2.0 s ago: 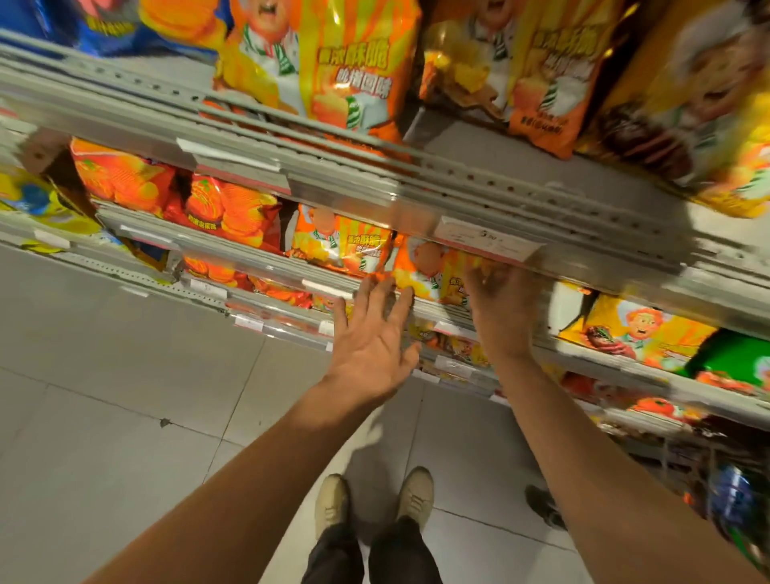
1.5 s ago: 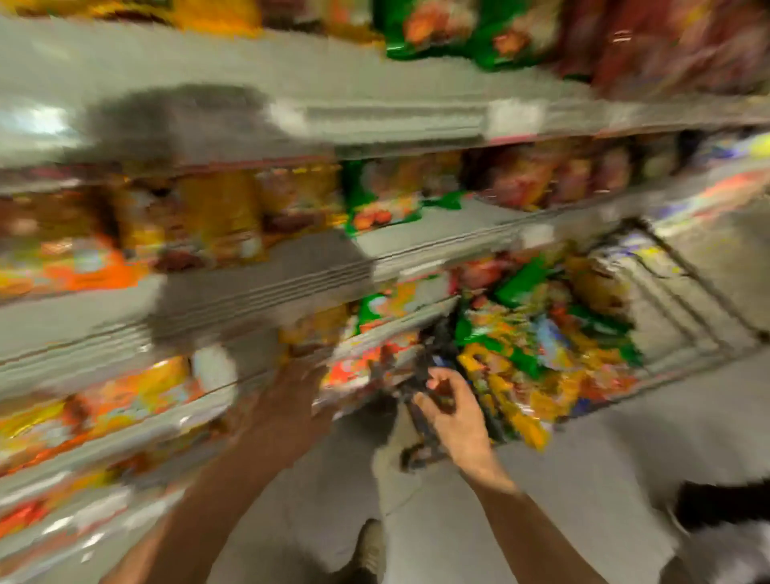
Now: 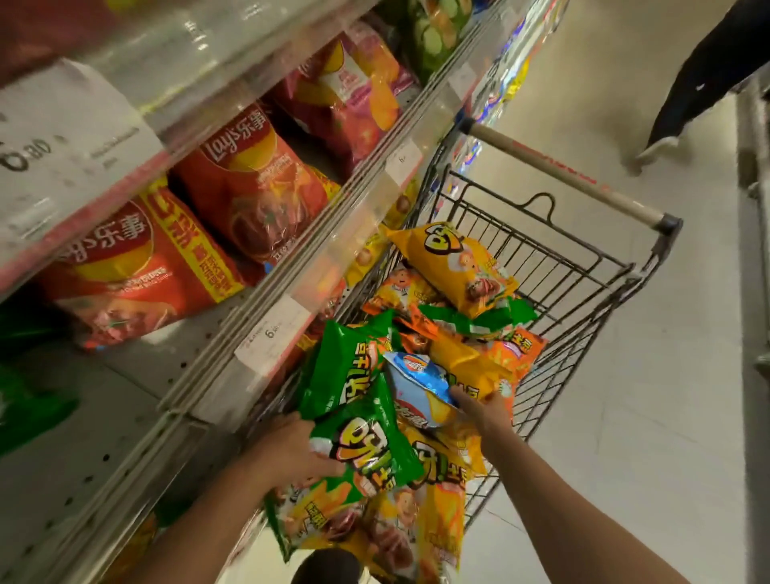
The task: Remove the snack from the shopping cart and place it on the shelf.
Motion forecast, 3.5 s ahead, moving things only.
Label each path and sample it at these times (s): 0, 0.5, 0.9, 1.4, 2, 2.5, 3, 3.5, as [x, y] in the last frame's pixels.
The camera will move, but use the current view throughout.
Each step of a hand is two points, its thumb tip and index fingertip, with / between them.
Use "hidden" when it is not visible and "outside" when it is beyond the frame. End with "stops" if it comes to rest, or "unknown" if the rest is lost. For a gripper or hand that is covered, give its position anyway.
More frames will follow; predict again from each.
green potato stick bag: [343, 464] [411, 483] outside outside outside outside [204, 460] [215, 449]
yellow potato stick bag: [469, 376] [548, 360] [528, 388] outside outside outside [403, 443] [411, 450]
left hand: [348, 468]/[321, 425] [408, 487]/[377, 440] outside/[293, 572] outside outside outside [173, 494]/[176, 498] [183, 466]/[201, 466]
right hand: [452, 393]/[468, 395] [553, 375]/[563, 366] [576, 387]/[569, 366] outside outside outside/[394, 504] [390, 413]/[388, 383] [389, 420]/[392, 392]

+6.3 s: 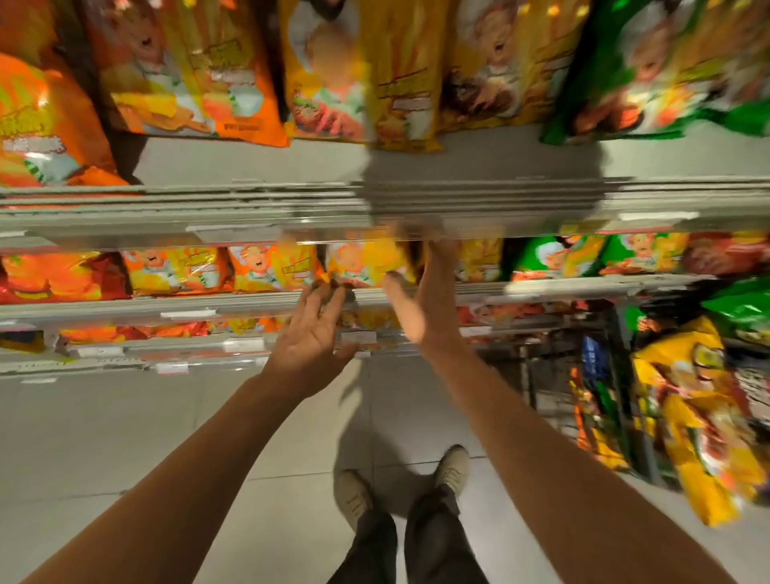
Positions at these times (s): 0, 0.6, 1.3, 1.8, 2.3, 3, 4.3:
yellow potato stick bag: hidden outside [758, 460] outside outside outside [486, 59]
yellow potato stick bag: outside outside outside outside outside outside [578, 129]
left hand: [360, 336]/[340, 280] [673, 358]/[663, 318] outside/[712, 396] outside/[743, 397] outside [694, 506]/[672, 447] [405, 47]/[371, 24]
right hand: [386, 277]/[417, 246] outside outside outside outside outside [602, 95]/[610, 77]

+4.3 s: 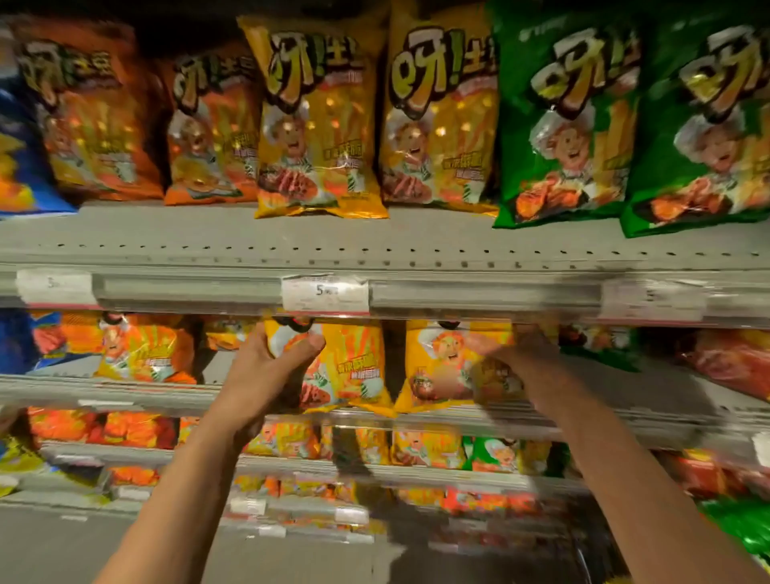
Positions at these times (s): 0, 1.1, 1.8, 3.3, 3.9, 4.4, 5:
yellow potato stick bag: [331, 365] [304, 346] [318, 350] hidden hidden hidden hidden
yellow potato stick bag: [460, 365] [427, 348] [424, 353] hidden hidden hidden [431, 353]
green potato stick bag: [766, 537] [766, 537] [766, 537] [766, 537] outside outside outside
left hand: [322, 342]/[312, 330] [291, 325]/[293, 327] [304, 346]/[301, 336] outside outside/[760, 519] outside/[769, 508] outside/[738, 574]
right hand: [464, 349]/[475, 337] [429, 361]/[447, 339] [422, 358]/[438, 343] outside outside outside outside

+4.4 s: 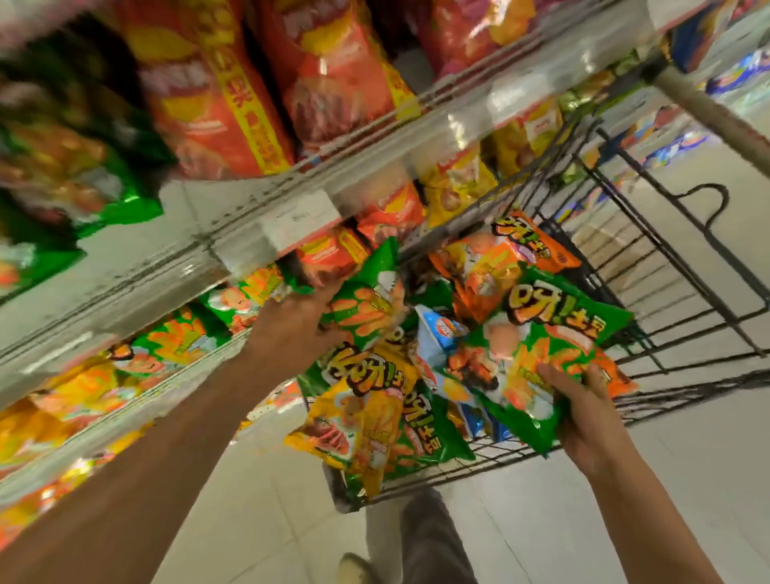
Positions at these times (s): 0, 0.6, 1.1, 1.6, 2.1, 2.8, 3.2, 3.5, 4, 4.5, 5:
green potato stick bag: [361, 307] [141, 471] [99, 471] [47, 304] outside outside [11, 403] outside outside outside outside
green potato stick bag: [535, 355] [362, 438] [250, 465] [222, 204] [114, 209] [93, 213] [78, 208] stops
left hand: [344, 334]/[335, 276] [115, 523]/[89, 448] [47, 525]/[19, 437] [18, 363]/outside outside outside outside/[3, 327] outside outside outside outside
right hand: [532, 373]/[542, 348] [387, 492]/[392, 387] [265, 504]/[312, 375] [219, 226]/[213, 137] [93, 181]/[77, 149] [85, 215]/[98, 163] [11, 420]/outside [3, 385]/[4, 320] outside outside outside/[21, 256]

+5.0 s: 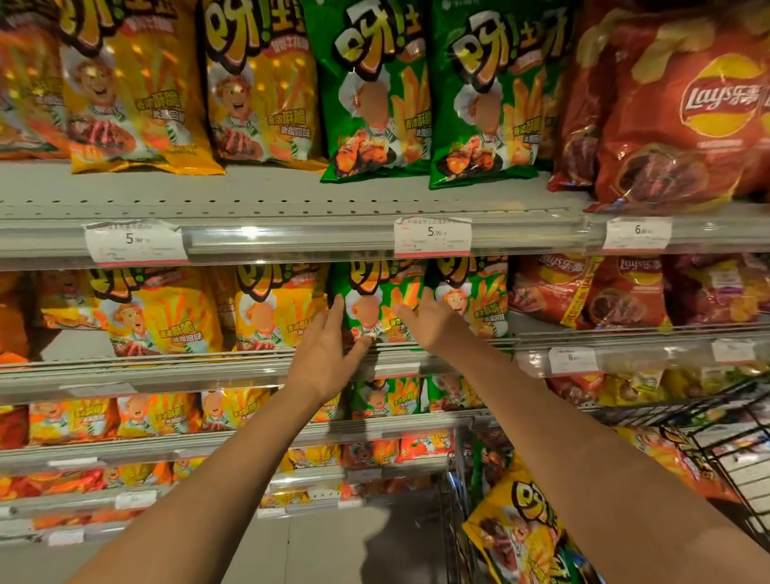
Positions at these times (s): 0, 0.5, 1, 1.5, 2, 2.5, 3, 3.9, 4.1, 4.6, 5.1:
yellow potato stick bag: [517, 530] [517, 530] [517, 530] [526, 523] [517, 515] [445, 526] [223, 526] [275, 257] [262, 161] [330, 167] [333, 171]
blue potato chip bag: [602, 515] [602, 515] [602, 515] [610, 506] [606, 483] [639, 525] outside [408, 248] [377, 208] [321, 177] [302, 159]
left hand: [366, 334]/[336, 292] [474, 382]/[474, 341] [533, 510]/[504, 467] [540, 531]/[514, 500] [530, 523]/[508, 496] [456, 566]/[439, 522] outside [54, 253]/[82, 212] [74, 100]/[103, 94] [220, 121]/[229, 120] [228, 122]/[218, 109]
right hand: [399, 303]/[416, 302] [520, 390]/[528, 357] [659, 580]/[690, 538] [615, 549]/[624, 559] [581, 493]/[593, 497] [618, 549]/[634, 552] outside/[344, 574] [397, 244]/[404, 250] [376, 157]/[400, 164] [325, 140]/[335, 145] [297, 144]/[334, 163]

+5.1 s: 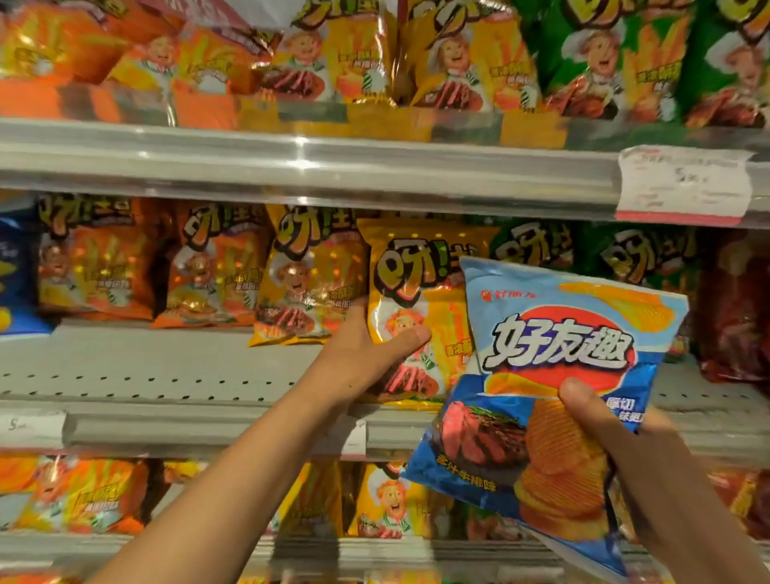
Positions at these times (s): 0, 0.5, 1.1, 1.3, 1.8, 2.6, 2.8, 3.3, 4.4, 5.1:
yellow potato stick bag: [419, 311] [493, 249] [493, 249] [493, 249] [493, 249] [493, 249] [493, 249] [493, 249] hidden hidden
blue potato chip bag: [551, 403] [162, 515] outside outside outside outside outside outside hidden hidden
left hand: [426, 330]/[399, 305] [145, 488]/[157, 439] outside outside outside outside outside outside/[34, 560] outside outside
right hand: [586, 414]/[542, 382] [205, 535]/[255, 452] outside outside outside outside outside outside outside outside

